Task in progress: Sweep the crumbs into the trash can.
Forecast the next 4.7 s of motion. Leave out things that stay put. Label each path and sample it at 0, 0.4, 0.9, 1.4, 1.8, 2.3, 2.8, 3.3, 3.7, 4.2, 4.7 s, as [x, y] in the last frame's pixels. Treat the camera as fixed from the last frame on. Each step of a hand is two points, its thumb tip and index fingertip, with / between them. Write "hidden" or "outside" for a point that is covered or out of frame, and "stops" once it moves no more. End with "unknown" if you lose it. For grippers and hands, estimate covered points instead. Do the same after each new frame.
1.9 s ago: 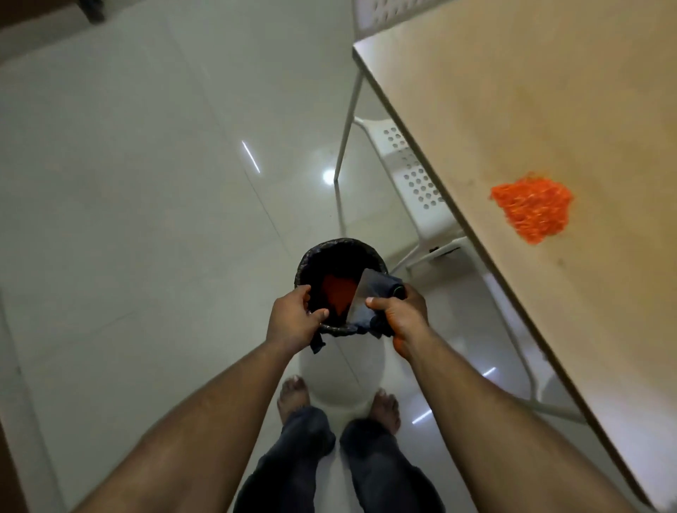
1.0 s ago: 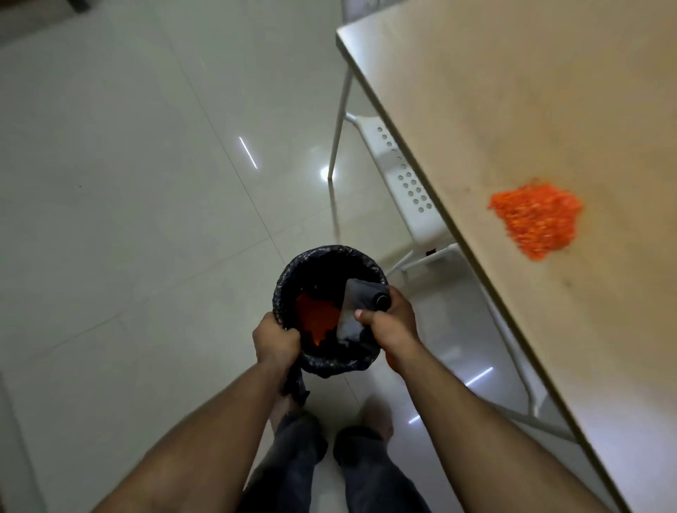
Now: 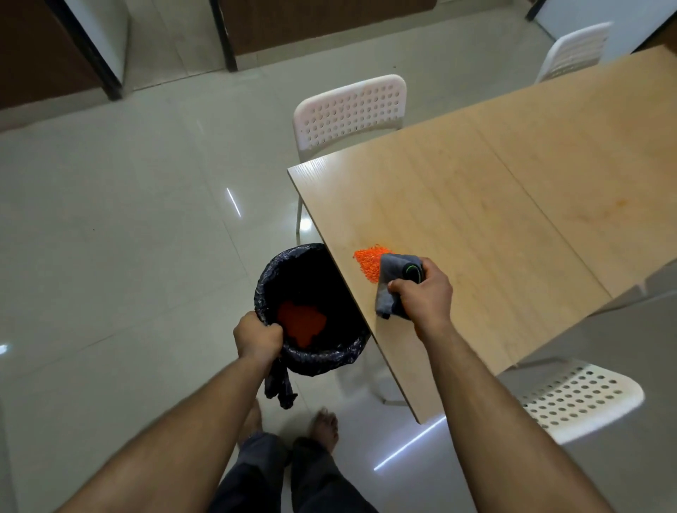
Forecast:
black-lined trash can: [313, 309] [317, 306] [315, 303] [314, 298] [315, 295] [316, 292] [311, 291] [311, 289] [311, 287] [309, 292] [301, 299]
gray and green rag: [397, 281] [408, 266] [377, 277] [365, 272] [408, 240] [368, 250] [336, 271] [364, 225] [324, 254] [374, 257] [318, 304]
pile of orange crumbs: [371, 261] [371, 261] [365, 264] [365, 255] [366, 258] [352, 263] [343, 247] [341, 250] hidden hidden hidden
left hand: [271, 331]/[271, 328] [279, 330]/[281, 327] [280, 328]/[282, 326] [281, 323]/[284, 319] [282, 320]/[287, 316] [286, 316]/[290, 310] [284, 316]/[287, 312] [280, 315]/[284, 310] [280, 312]/[285, 305] [277, 318]/[279, 312] [271, 326]/[274, 320]
right hand: [395, 287]/[402, 270] [410, 272]/[415, 253] [384, 290]/[377, 272] [366, 284]/[360, 263] [411, 245]/[411, 228] [376, 263]/[367, 240] [341, 276]/[337, 257] [372, 238]/[364, 213] [342, 270]/[323, 251] [383, 271]/[369, 246] [321, 315]/[314, 293]

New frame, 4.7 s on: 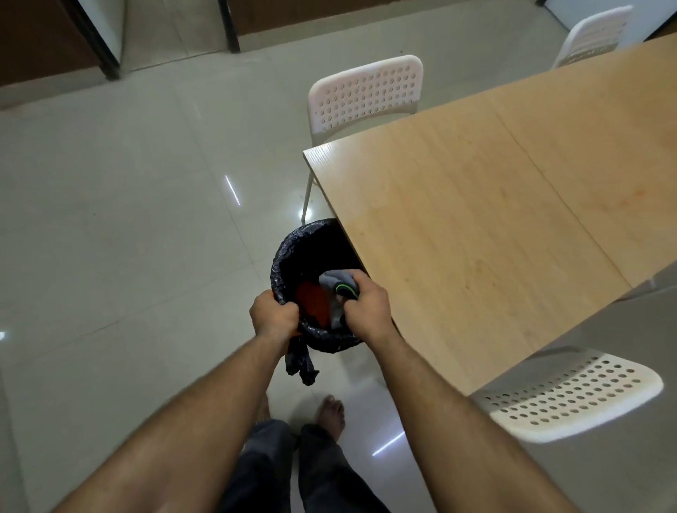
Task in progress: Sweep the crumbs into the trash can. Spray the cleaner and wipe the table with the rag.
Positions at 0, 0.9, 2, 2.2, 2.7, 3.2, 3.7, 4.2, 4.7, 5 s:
black-lined trash can: [317, 286] [302, 304] [301, 303] [301, 303] [301, 303] [301, 303] [301, 303] hidden hidden hidden
gray and green rag: [338, 290] [321, 307] [320, 313] [318, 303] [301, 268] [245, 144] [278, 39] outside outside outside
left hand: [289, 312]/[291, 306] [276, 323]/[275, 317] [298, 296]/[315, 307] [288, 296]/[302, 316] [268, 234]/[271, 237] [208, 96]/[213, 87] outside outside outside outside
right hand: [341, 301]/[334, 279] [316, 305]/[323, 298] [320, 306]/[323, 300] [322, 297]/[320, 292] [306, 262]/[303, 244] [242, 107]/[243, 111] outside/[302, 34] outside outside outside

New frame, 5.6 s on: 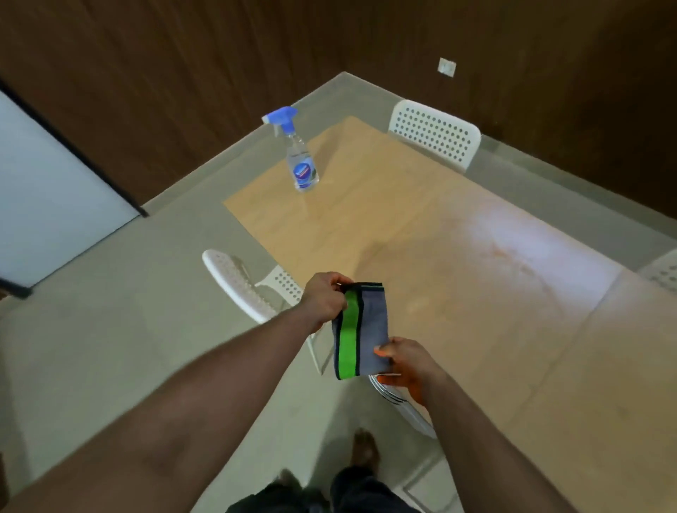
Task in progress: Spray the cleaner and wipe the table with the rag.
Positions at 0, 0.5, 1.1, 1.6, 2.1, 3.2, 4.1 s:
gray and green rag: [360, 330] [364, 294] [366, 291] [384, 292] stops
clear spray bottle with blue nozzle: [297, 154] [297, 154] [297, 154] [297, 154] [297, 154] [317, 164] [342, 165]
left hand: [338, 310]/[351, 291] [364, 254]/[373, 248] [349, 250]/[359, 237] [299, 220]/[301, 214] [273, 187]/[280, 174] [316, 156]/[331, 141] [322, 162]/[339, 132]
right hand: [371, 351]/[372, 349] [358, 310]/[359, 307] [356, 299]/[371, 295] [302, 226]/[318, 223] [281, 149]/[306, 129] [319, 120]/[324, 126] [350, 118]/[349, 124]

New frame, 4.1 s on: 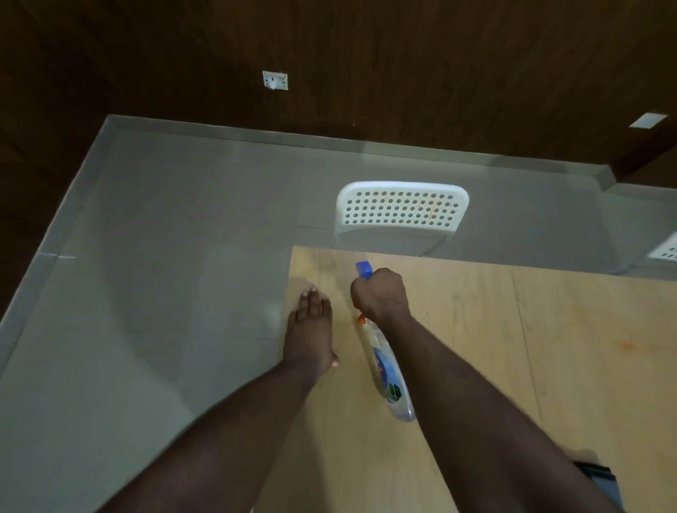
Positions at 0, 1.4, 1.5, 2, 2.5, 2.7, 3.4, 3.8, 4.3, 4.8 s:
clear spray bottle with blue nozzle: [383, 352] outside outside outside outside outside [401, 417] [463, 439] outside outside
left hand: [334, 360]/[321, 293] outside/[475, 458] outside/[476, 473] outside outside outside/[285, 490] [357, 415]/[324, 355] [394, 427]/[362, 361] [408, 466]/[371, 397] [396, 504]/[338, 433]
right hand: [361, 284]/[364, 292] outside outside outside outside outside [370, 347]/[370, 357] [453, 367]/[445, 376] [421, 430]/[422, 441] [413, 478]/[411, 484]

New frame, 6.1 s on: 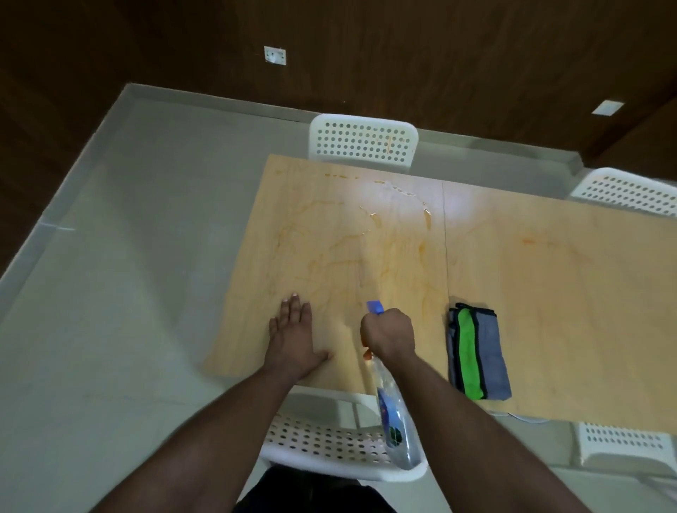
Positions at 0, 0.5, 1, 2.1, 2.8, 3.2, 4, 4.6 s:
gray and green rag: [478, 351] [478, 351] [478, 351] [472, 349] [446, 363] [444, 317] [435, 290] [435, 250]
clear spray bottle with blue nozzle: [390, 396] [419, 362] [521, 286] [586, 282] stops
left hand: [332, 349]/[302, 299] [357, 341]/[344, 296] [443, 326]/[426, 286] [511, 355]/[497, 318] [482, 368]/[476, 331] [477, 321]/[468, 289] [465, 288]/[459, 259] [464, 245]/[459, 219]
right hand: [371, 327]/[367, 335] [419, 311]/[414, 314] [534, 263]/[532, 250] [545, 334]/[562, 326] [491, 345]/[485, 317] [491, 341]/[489, 315] [476, 260]/[476, 244] [473, 247]/[478, 231]

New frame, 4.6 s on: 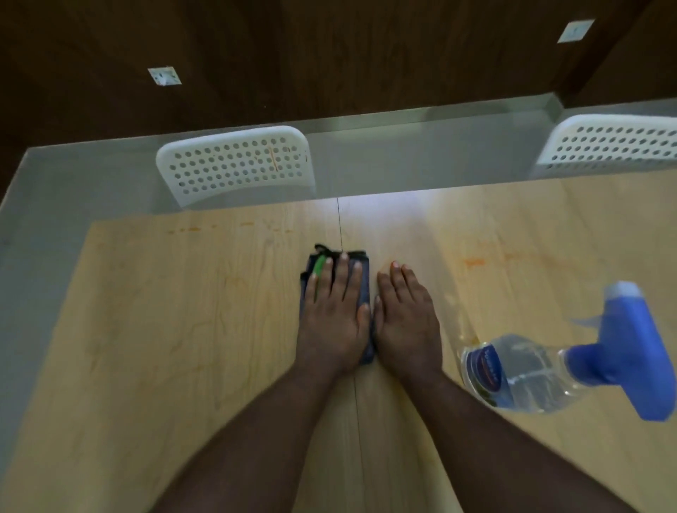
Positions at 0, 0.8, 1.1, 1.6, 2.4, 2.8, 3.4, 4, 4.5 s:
gray and green rag: [336, 306] [330, 298] [335, 226] [339, 298] [322, 259] [325, 311] outside [311, 347] [300, 281]
left hand: [363, 301]/[350, 260] [357, 301]/[345, 260] [355, 223]/[349, 192] [361, 302]/[359, 260] [346, 256]/[336, 222] [349, 304]/[331, 266] outside/[342, 474] [330, 346]/[331, 303] [325, 271]/[306, 238]
right hand: [379, 299]/[386, 268] [375, 299]/[383, 267] [374, 298]/[382, 267] [377, 297]/[385, 266] [376, 298]/[384, 266] [374, 297]/[382, 266] [360, 387]/[359, 351] [361, 282]/[358, 269] [347, 288]/[355, 260]

